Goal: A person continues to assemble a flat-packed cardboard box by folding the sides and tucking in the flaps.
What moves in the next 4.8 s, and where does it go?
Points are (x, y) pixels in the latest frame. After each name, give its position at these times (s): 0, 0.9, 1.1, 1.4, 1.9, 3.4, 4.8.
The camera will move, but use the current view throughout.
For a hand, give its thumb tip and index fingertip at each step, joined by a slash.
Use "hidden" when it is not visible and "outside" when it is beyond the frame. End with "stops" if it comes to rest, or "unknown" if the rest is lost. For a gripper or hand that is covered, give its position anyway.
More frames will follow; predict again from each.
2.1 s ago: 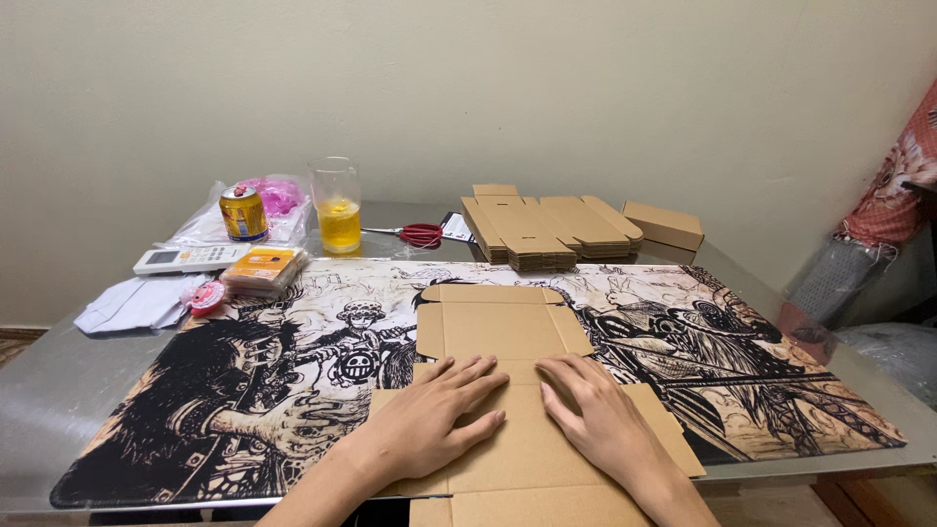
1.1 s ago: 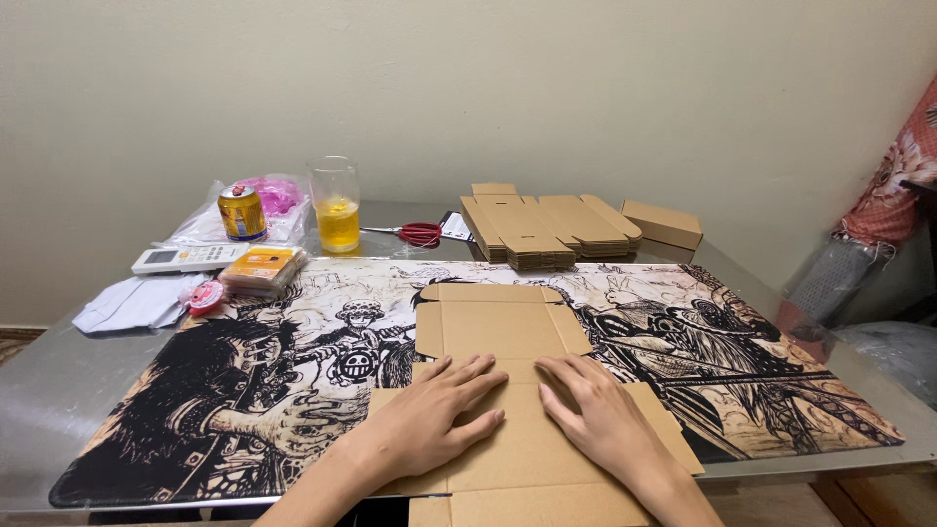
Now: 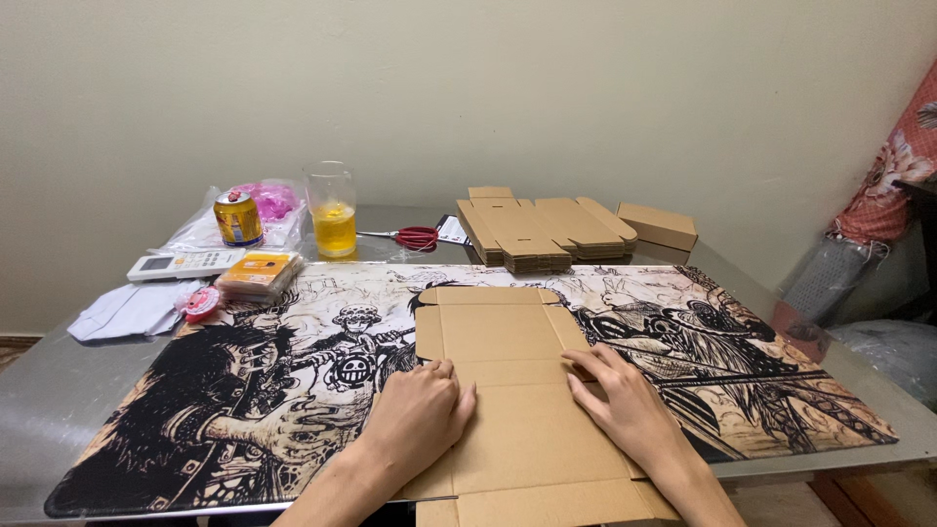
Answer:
flat cardboard box blank: (518, 403) (514, 426) (513, 426) (515, 427) (516, 433) (512, 414) (512, 414)
left hand: (474, 388)/(447, 400) (469, 384)/(446, 396) (466, 386)/(454, 367) (465, 386)/(457, 366) (468, 391)/(441, 343) (502, 351)/(471, 304) (481, 324)/(453, 296)
right hand: (570, 379)/(562, 358) (573, 382)/(563, 358) (572, 383)/(565, 351) (572, 384)/(565, 350) (595, 425)/(583, 376) (505, 336)/(521, 305) (514, 314)/(539, 293)

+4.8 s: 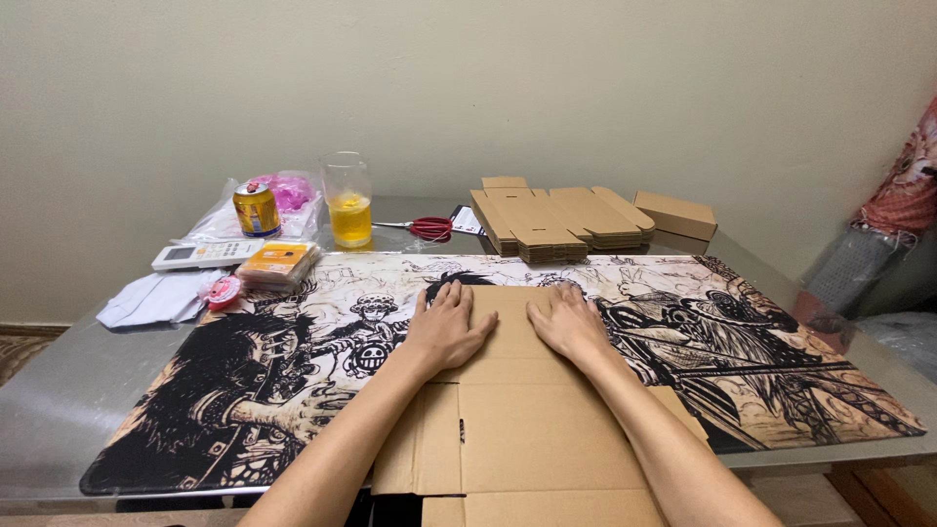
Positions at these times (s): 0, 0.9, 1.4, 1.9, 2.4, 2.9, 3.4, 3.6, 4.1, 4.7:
left hand: (497, 312)/(468, 285) (529, 314)/(501, 284) (523, 311)/(508, 294) (522, 316)/(527, 309) (522, 315)/(529, 305) (523, 315)/(530, 307) (523, 315)/(529, 306) (523, 314)/(528, 309) (523, 315)/(530, 308) (515, 313)/(509, 320)
right hand: (529, 303)/(554, 282) (536, 302)/(554, 280) (545, 304)/(553, 315) (527, 301)/(527, 295) (529, 302)/(523, 299) (529, 302)/(524, 298) (529, 303)/(523, 298) (529, 303)/(523, 298) (529, 304)/(523, 297) (528, 308)/(523, 290)

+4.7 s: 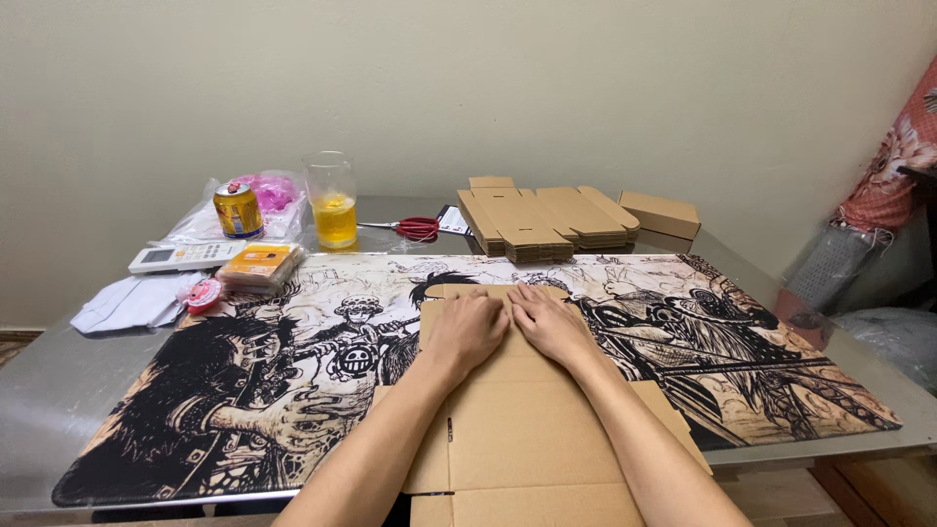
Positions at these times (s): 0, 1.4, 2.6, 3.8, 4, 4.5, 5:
flat cardboard box blank: (518, 398) (520, 399) (519, 398) (518, 395) (517, 394) (516, 389) (514, 373)
left hand: (501, 313)/(495, 320) (501, 312)/(492, 318) (500, 309)/(459, 285) (495, 328)/(479, 313) (506, 331)/(481, 303) (495, 319)/(481, 303) (488, 324)/(454, 292)
right hand: (514, 308)/(510, 290) (518, 307)/(514, 294) (524, 306)/(540, 284) (514, 306)/(511, 299) (511, 308)/(509, 295) (538, 322)/(539, 300) (531, 316)/(553, 292)

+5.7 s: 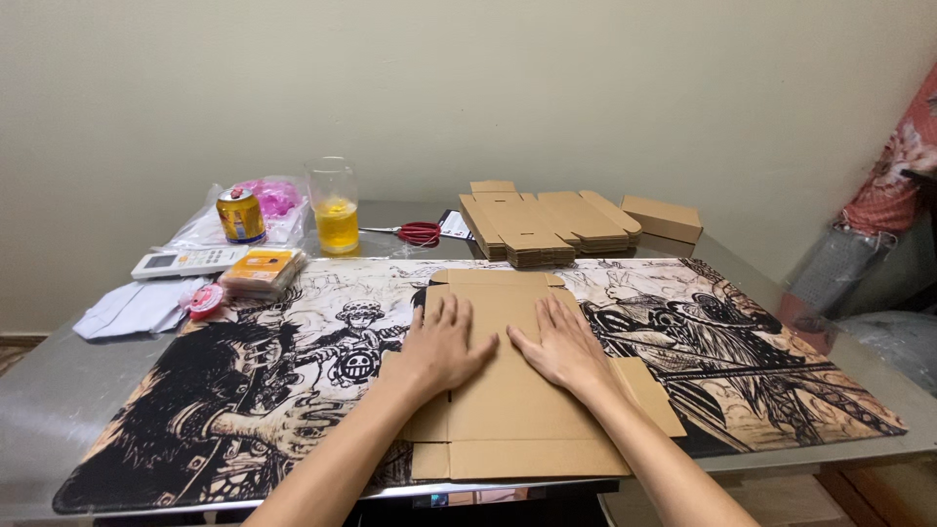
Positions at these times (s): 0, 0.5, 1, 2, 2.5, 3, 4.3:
left hand: (499, 335)/(470, 298) (514, 357)/(501, 316) (503, 384)/(500, 337) (512, 462)/(492, 372) (533, 491)/(518, 397) stops
right hand: (509, 328)/(540, 299) (527, 370)/(554, 329) (508, 367)/(515, 329) (577, 370)/(578, 337) stops

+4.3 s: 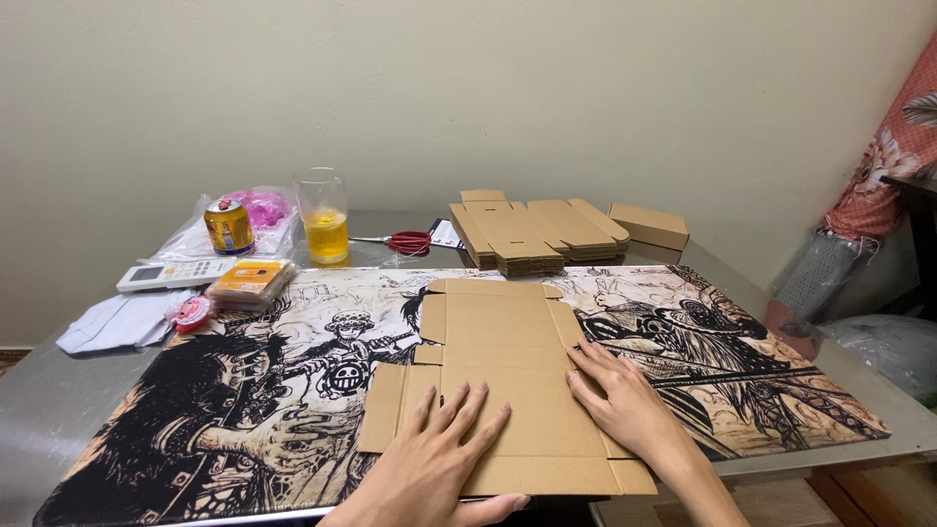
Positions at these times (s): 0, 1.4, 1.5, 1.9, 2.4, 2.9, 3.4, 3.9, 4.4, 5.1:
flat cardboard box blank: (505, 382) (505, 382) (505, 383) (505, 382) (505, 383) (504, 382) (505, 382) (502, 390) (478, 203) (489, 363)
left hand: (524, 507)/(508, 408) (525, 506)/(508, 408) (525, 507)/(508, 409) (521, 510)/(507, 409) (522, 509)/(508, 409) (522, 508)/(508, 409) (522, 509)/(508, 409) (500, 476)/(510, 436) (318, 308)/(320, 310) (395, 359)/(358, 308)
right hand: (570, 380)/(569, 349) (570, 381)/(569, 349) (569, 380)/(569, 349) (570, 381)/(568, 349) (570, 380)/(569, 348) (569, 380)/(568, 348) (569, 379)/(569, 349) (626, 360)/(613, 340) (670, 307)/(654, 290) (622, 365)/(628, 325)

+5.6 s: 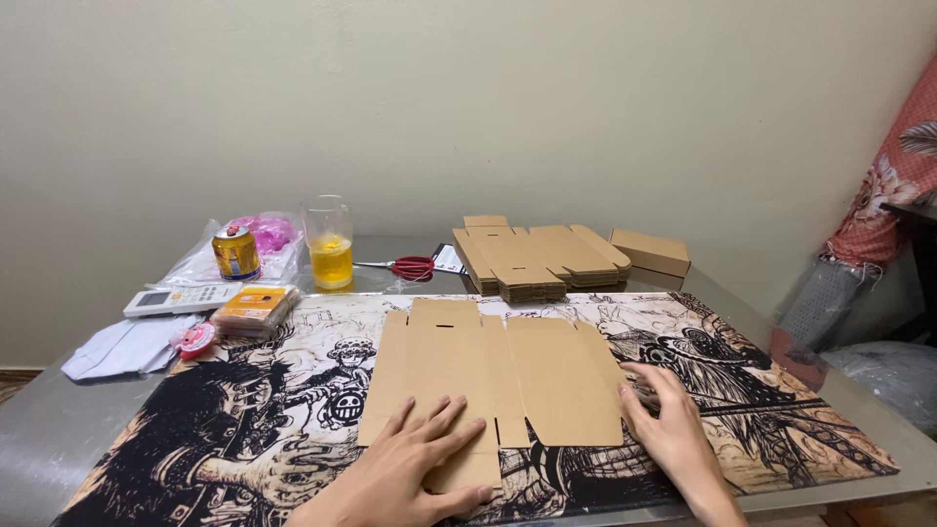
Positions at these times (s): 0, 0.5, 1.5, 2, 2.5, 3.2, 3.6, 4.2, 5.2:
left hand: (491, 493)/(487, 419) (487, 487)/(486, 418) (487, 487)/(486, 421) (485, 487)/(485, 419) (486, 485)/(486, 418) (479, 464)/(472, 408) stops
right hand: (623, 391)/(625, 364) (600, 403)/(598, 384) (600, 403)/(597, 385) (600, 403)/(597, 384) (600, 403)/(597, 385) (620, 394)/(614, 376) (626, 391)/(623, 374) stops

